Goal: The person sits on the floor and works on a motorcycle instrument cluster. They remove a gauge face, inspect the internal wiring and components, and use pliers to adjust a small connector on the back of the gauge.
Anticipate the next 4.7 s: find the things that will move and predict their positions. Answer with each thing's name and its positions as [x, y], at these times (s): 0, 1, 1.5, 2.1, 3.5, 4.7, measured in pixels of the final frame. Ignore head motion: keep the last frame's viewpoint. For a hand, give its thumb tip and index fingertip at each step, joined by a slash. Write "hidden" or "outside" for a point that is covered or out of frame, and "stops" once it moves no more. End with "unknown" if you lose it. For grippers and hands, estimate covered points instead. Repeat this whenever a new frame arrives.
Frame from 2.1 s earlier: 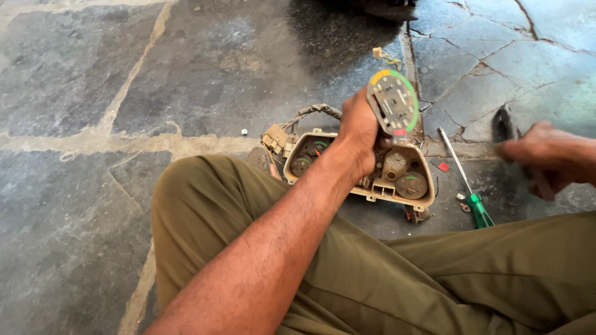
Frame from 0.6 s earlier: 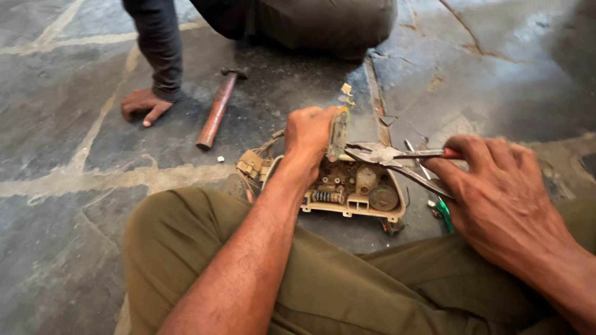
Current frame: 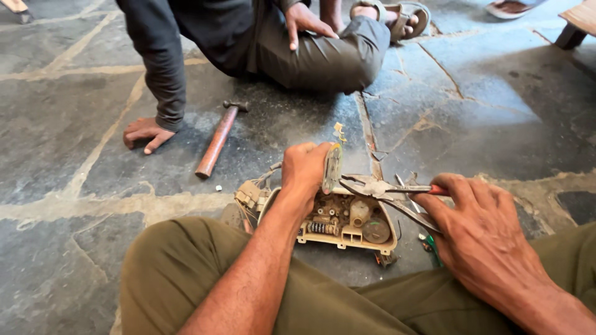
round gauge dial with wired connector: [332, 167] [338, 172] [342, 173] [343, 172] [374, 142] [364, 153]
metal pliers: [382, 192] [391, 194] [385, 197] [386, 195] [424, 170] [407, 185]
left hand: [332, 144]/[329, 164] [335, 151]/[335, 169] [339, 152]/[339, 172] [340, 150]/[341, 169] [358, 136]/[366, 148] [356, 137]/[358, 148]
right hand: [442, 231]/[421, 194] [444, 227]/[426, 193] [436, 228]/[422, 197] [437, 231]/[424, 205] [440, 207]/[449, 202] [432, 220]/[440, 210]

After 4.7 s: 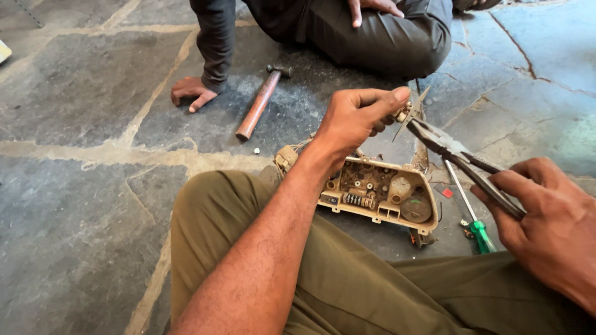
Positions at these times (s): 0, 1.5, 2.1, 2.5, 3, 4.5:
round gauge dial with wired connector: [410, 114] [411, 122] [406, 124] [419, 104] [419, 110] [416, 109]
left hand: [404, 94]/[403, 109] [397, 112]/[399, 103] [398, 104]/[395, 123] [398, 110]/[410, 87] [396, 90]/[399, 112] [387, 94]/[409, 78]
right hand: [480, 193]/[490, 184] [490, 192]/[503, 181] [488, 200]/[497, 180] [485, 195]/[495, 183] [488, 190]/[502, 183] [490, 197]/[498, 180]

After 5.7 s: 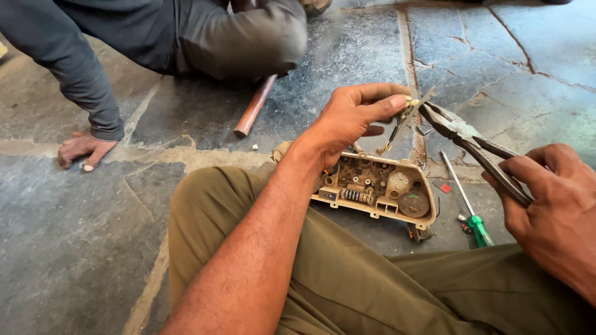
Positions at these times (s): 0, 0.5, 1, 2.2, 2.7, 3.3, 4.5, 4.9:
metal pliers: [464, 134] [452, 146] [452, 148] [468, 138] [467, 137] [453, 147] [466, 140] [466, 140]
left hand: [400, 101]/[406, 97] [391, 98]/[401, 74] [410, 96]/[412, 102] [399, 107]/[408, 92] [405, 101]/[404, 115] [402, 92]/[409, 85] [403, 100]/[408, 105] [404, 105]/[409, 111]
right hand: [492, 177]/[503, 169] [490, 193]/[495, 177] [492, 193]/[491, 179] [497, 182]/[509, 172] [493, 181]/[504, 173] [491, 193]/[494, 175] [497, 186]/[508, 173] [495, 185]/[507, 171]

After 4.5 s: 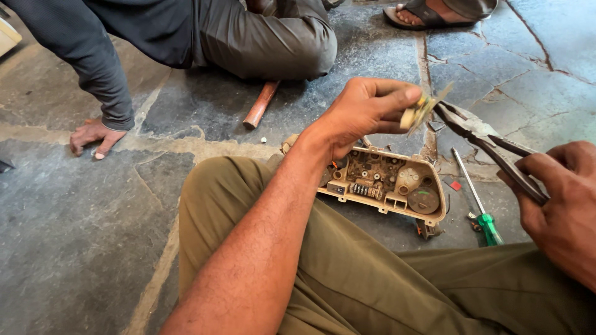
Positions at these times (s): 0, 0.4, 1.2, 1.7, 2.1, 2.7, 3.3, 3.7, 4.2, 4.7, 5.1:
round gauge dial with wired connector: [426, 110] [423, 114] [420, 110] [423, 111] [419, 113] [416, 114] [417, 110] [423, 110] [415, 118] [405, 94] [403, 85]
metal pliers: [481, 134] [480, 134] [479, 133] [480, 134] [474, 141] [468, 143] [469, 135] [470, 135] [466, 139] [468, 141] [478, 132]
left hand: [417, 91]/[422, 97] [418, 96]/[422, 103] [417, 91]/[417, 112] [419, 92]/[419, 109] [416, 99]/[422, 95] [413, 107]/[418, 90] [411, 109]/[417, 87] [413, 107]/[418, 90] [415, 95]/[408, 124] [403, 98]/[399, 87] [397, 88]/[395, 80]
right hand: [511, 181]/[522, 168] [509, 181]/[522, 166] [501, 172]/[518, 155] [502, 177]/[518, 155] [493, 182]/[505, 177] [491, 184]/[528, 152] [492, 167]/[515, 156] [495, 171]/[519, 158] [494, 172]/[515, 156] [495, 172]/[515, 156] [502, 161]/[537, 143]

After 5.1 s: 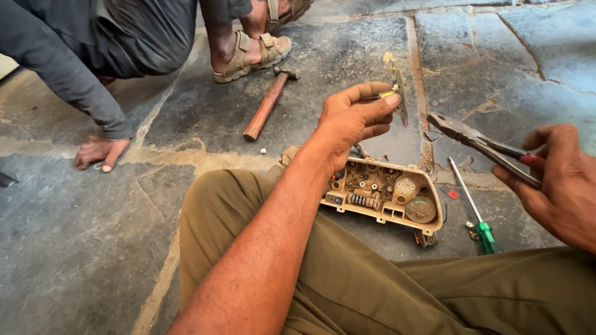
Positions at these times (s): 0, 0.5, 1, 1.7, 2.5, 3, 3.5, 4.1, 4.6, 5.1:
round gauge dial with wired connector: [399, 96] [404, 110] [406, 121] [406, 124] [425, 106] [416, 117] [417, 124] [408, 131] [410, 124] [408, 132]
metal pliers: [475, 140] [470, 135] [460, 139] [460, 138] [470, 141] [463, 144] [472, 138] [465, 143] stops
left hand: [392, 99]/[390, 91] [394, 94]/[396, 114] [403, 100]/[396, 126] [404, 102]/[397, 129] [409, 113]/[416, 84] [407, 100]/[399, 126] [408, 121]/[412, 107] [407, 117]/[404, 127] [404, 119]/[408, 111] [404, 121]/[408, 112]
right hand: [501, 168]/[534, 149] [498, 166]/[521, 161] [505, 172]/[520, 156] [511, 172]/[526, 158] [495, 175]/[527, 182] [510, 183]/[527, 172] [515, 177]/[536, 171] [513, 182]/[529, 172] [513, 182]/[529, 177] [501, 179]/[530, 180]

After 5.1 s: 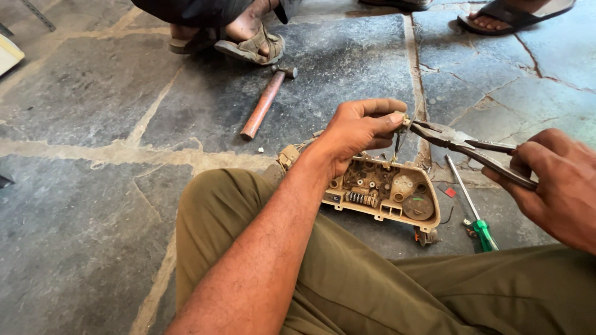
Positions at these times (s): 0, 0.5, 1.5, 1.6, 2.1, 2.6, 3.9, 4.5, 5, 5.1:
round gauge dial with wired connector: [403, 130] [400, 125] [397, 119] [396, 119] [397, 118] [398, 118] [411, 122] [414, 121] [408, 117] [407, 117]
metal pliers: [458, 141] [468, 129] [451, 136] [450, 137] [448, 138] [449, 141] [463, 144] [467, 137] [455, 146] [456, 146]
left hand: [399, 119]/[404, 110] [394, 105]/[394, 128] [390, 97]/[385, 126] [389, 97]/[385, 126] unknown
right hand: [494, 178]/[523, 179] [501, 165]/[528, 154] [495, 166]/[519, 150] [494, 165]/[518, 150] [499, 170]/[517, 155] [491, 173]/[520, 170] [494, 175]/[525, 180] [498, 173]/[527, 178] [493, 180]/[519, 182] [494, 179]/[518, 182]

